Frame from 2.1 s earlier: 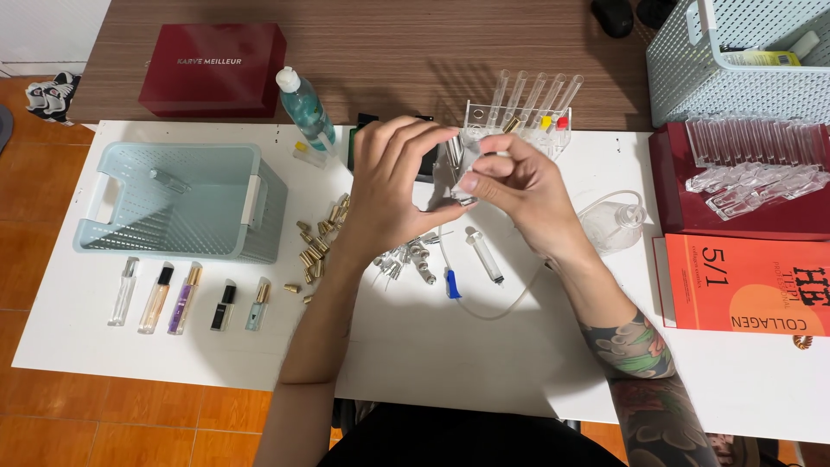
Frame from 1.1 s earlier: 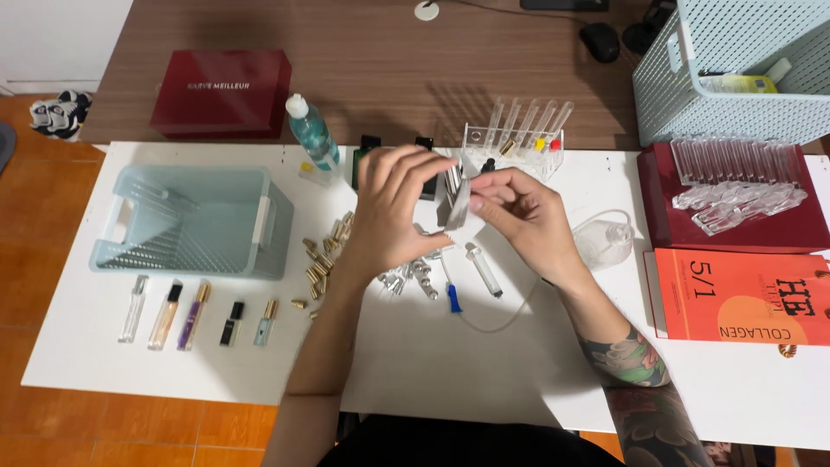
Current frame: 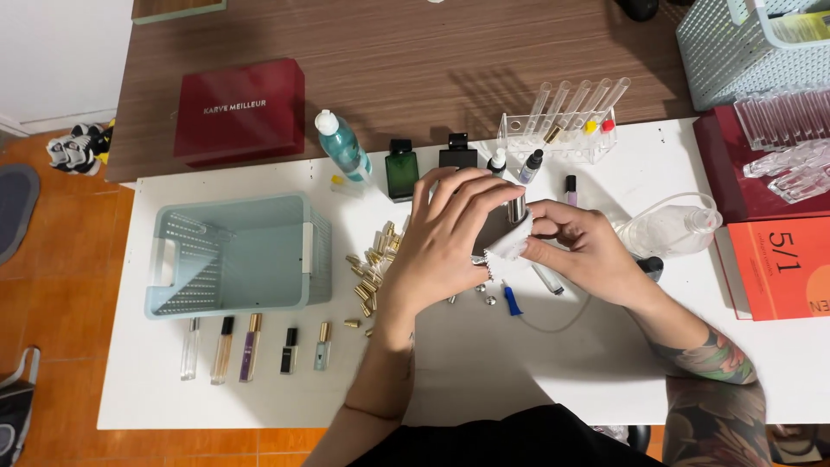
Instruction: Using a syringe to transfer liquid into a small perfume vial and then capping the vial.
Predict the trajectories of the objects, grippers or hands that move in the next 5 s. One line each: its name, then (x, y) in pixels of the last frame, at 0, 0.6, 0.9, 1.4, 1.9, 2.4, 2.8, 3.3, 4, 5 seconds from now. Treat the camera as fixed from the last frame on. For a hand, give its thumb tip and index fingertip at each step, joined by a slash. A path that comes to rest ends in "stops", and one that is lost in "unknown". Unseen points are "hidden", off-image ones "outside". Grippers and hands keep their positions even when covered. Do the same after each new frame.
clear glass perfume vial: (511, 227) (531, 238) (565, 245) (568, 243) (541, 229) stops
white cleaning cloth: (508, 243) (525, 253) (546, 248) (544, 246) (532, 246) (529, 238) (536, 232) (529, 238) (527, 243) (529, 251)
left hand: (484, 248)/(515, 190) (540, 260)/(545, 199) (568, 281)/(581, 207) (569, 287)/(581, 209) (552, 261)/(552, 188) (546, 242)/(538, 176) (553, 261)/(540, 180) (542, 241)/(542, 184) (550, 258)/(546, 190) (538, 249)/(535, 186)
right hand: (522, 248)/(512, 225) (544, 250)/(531, 233) (560, 247)/(543, 226) (558, 245)/(546, 230) (552, 246)/(539, 224) (551, 234)/(529, 221) (556, 228)/(531, 218) (544, 238)/(531, 216) (549, 237)/(531, 222) (547, 249)/(535, 238)

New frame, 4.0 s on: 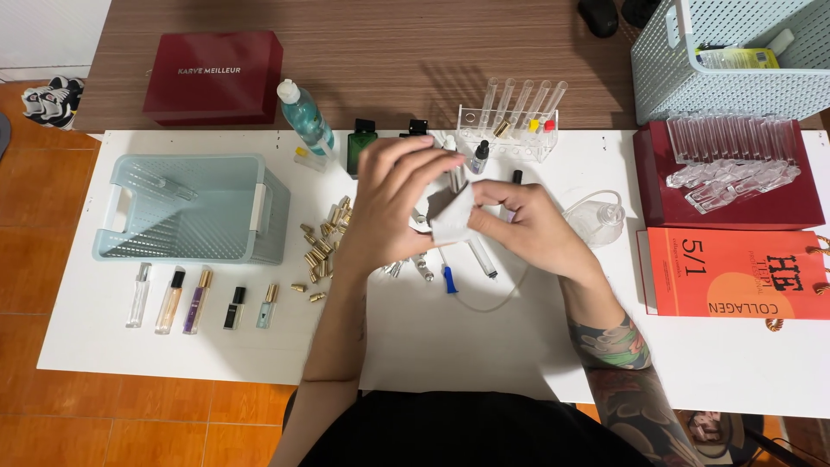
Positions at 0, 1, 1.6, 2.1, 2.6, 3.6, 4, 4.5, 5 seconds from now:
clear glass perfume vial: (456, 198) (454, 195) (457, 204) (471, 210) (467, 206) (463, 205) (467, 205) (453, 202) (458, 203)
left hand: (468, 230)/(457, 159) (457, 220)/(448, 155) (469, 248)/(459, 167) (475, 247)/(472, 175) (473, 241)/(465, 171) (472, 243)/(465, 170) (472, 241)/(465, 171) (462, 221)/(449, 159) (463, 223)/(456, 163)
right hand: (471, 212)/(458, 198) (468, 223)/(462, 214) (466, 218)/(458, 209) (475, 210)/(462, 198) (473, 205)/(458, 193) (474, 214)/(460, 199) (475, 209)/(463, 197) (471, 227)/(460, 207) (474, 225)/(463, 207)

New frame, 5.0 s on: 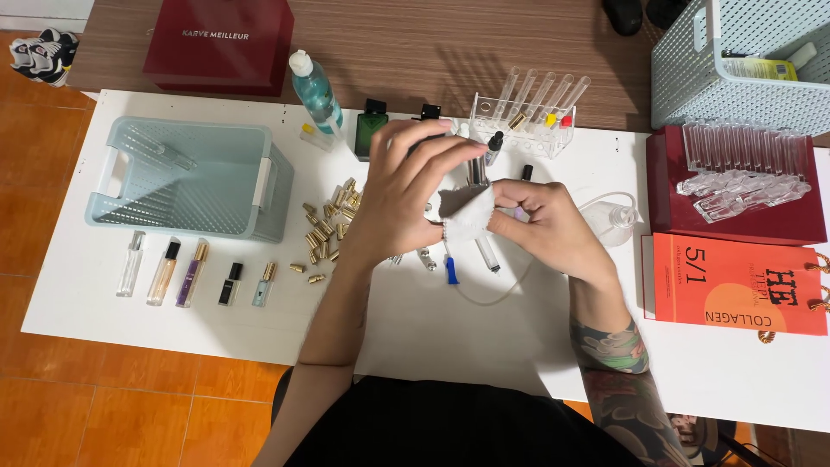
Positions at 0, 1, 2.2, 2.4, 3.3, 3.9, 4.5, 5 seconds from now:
clear glass perfume vial: (475, 192) (477, 195) (475, 169) (479, 182) (489, 193) (487, 208) (497, 200) (499, 196)
white cleaning cloth: (467, 214) (472, 216) (490, 183) (482, 201) (489, 183) (486, 192) (483, 192) (481, 197)
left hand: (476, 213)/(478, 149) (478, 218)/(484, 157) (472, 205)/(471, 130) (482, 215)/(485, 142) (491, 235)/(498, 159) (496, 249)/(487, 173) (496, 232)/(495, 166) (502, 237)/(504, 159)
right hand: (486, 216)/(476, 197) (478, 221)/(470, 190) (494, 185)/(487, 170) (492, 195)/(485, 171) (493, 188)/(482, 179) (508, 193)/(489, 200) (491, 189)/(484, 190) (494, 182)/(477, 179)

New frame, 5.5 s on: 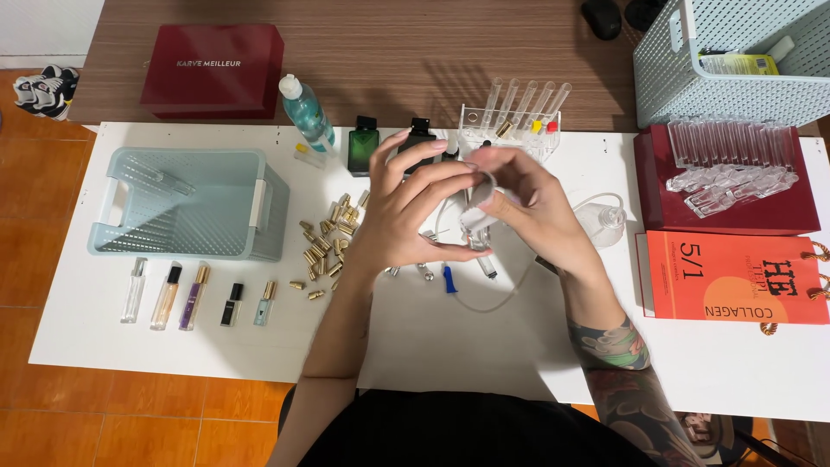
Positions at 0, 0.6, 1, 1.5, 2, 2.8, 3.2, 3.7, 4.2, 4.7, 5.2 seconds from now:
clear glass perfume vial: (479, 214) (488, 230) (482, 207) (480, 208) stops
white cleaning cloth: (477, 208) (475, 235) (471, 206) (470, 212) (469, 215) (476, 208) (476, 202) (469, 203) (469, 213) stops
left hand: (488, 250)/(471, 180) (499, 269)/(488, 191) (492, 239)/(462, 187) (483, 246)/(473, 175) (484, 261)/(469, 182) (482, 250)/(453, 199) (482, 247)/(463, 177) (481, 246)/(471, 173) (481, 248)/(471, 182) (478, 253)/(468, 184) (480, 246)/(479, 180)
right hand: (481, 197)/(476, 164) (490, 211)/(470, 208) (483, 195)/(466, 194) (472, 208)/(465, 203) (485, 205)/(459, 194) (486, 203)/(468, 197) (497, 190)/(470, 187) (483, 193)/(465, 194) (479, 202)/(463, 208) (482, 204)/(470, 195) (469, 216)/(466, 206)

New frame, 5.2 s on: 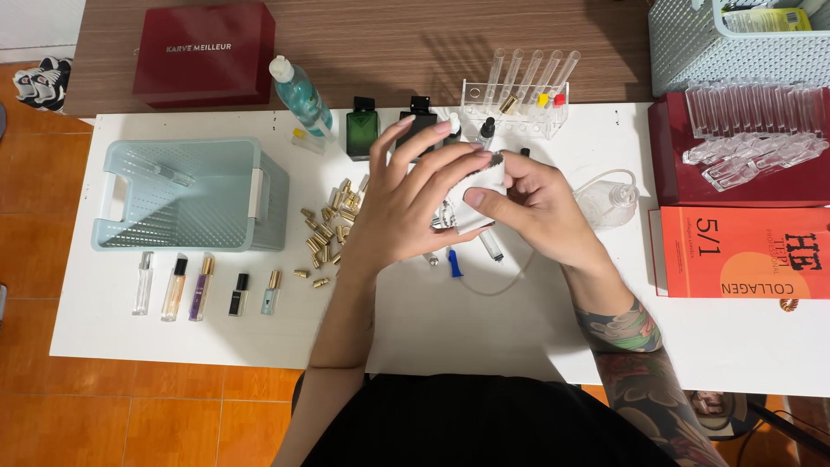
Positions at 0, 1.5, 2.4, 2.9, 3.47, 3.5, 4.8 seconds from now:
clear glass perfume vial: (481, 195) (454, 185) (456, 190) stops
white cleaning cloth: (476, 195) (456, 205) (460, 199) (464, 197) (459, 200) (461, 195) (464, 193)
left hand: (485, 228)/(482, 158) (464, 208)/(448, 144) (473, 221)/(455, 151) stops
right hand: (472, 197)/(469, 186) (461, 216)/(461, 210) (463, 209)/(455, 201) (469, 204)/(458, 200) (463, 209)/(453, 204) (465, 204)/(453, 200) (468, 203)/(454, 195)

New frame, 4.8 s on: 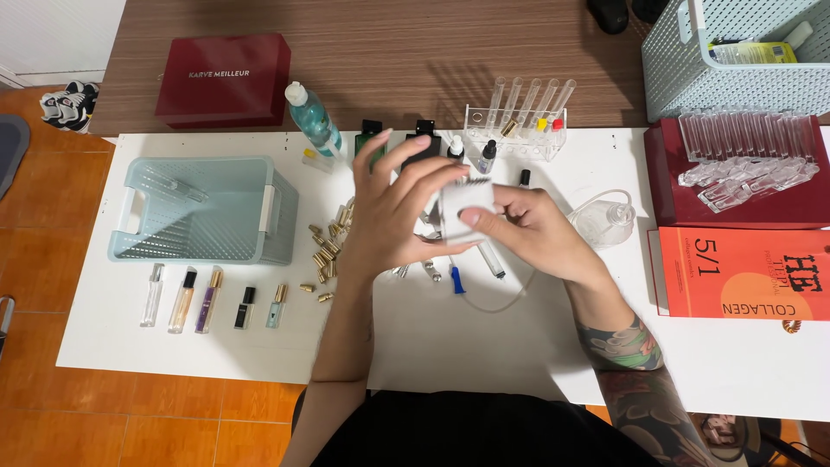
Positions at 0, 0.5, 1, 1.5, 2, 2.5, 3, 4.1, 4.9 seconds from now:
clear glass perfume vial: (464, 205) (461, 199) (457, 199) (455, 194) (461, 194) (462, 195) (478, 206) (476, 211) (483, 215)
left hand: (478, 239)/(460, 171) (466, 226)/(455, 164) (452, 221)/(447, 163) (458, 212)/(442, 156) (479, 217)/(452, 156) (475, 218)/(457, 155) (478, 244)/(477, 175) (474, 255)/(450, 204) (490, 255)/(463, 191)
right hand: (471, 220)/(457, 212) (471, 229)/(460, 220) (466, 225)/(456, 218) (460, 222)/(450, 206) (472, 211)/(458, 195) (473, 217)/(461, 209) (481, 210)/(469, 205) (476, 210)/(463, 202) (483, 205)/(465, 201)

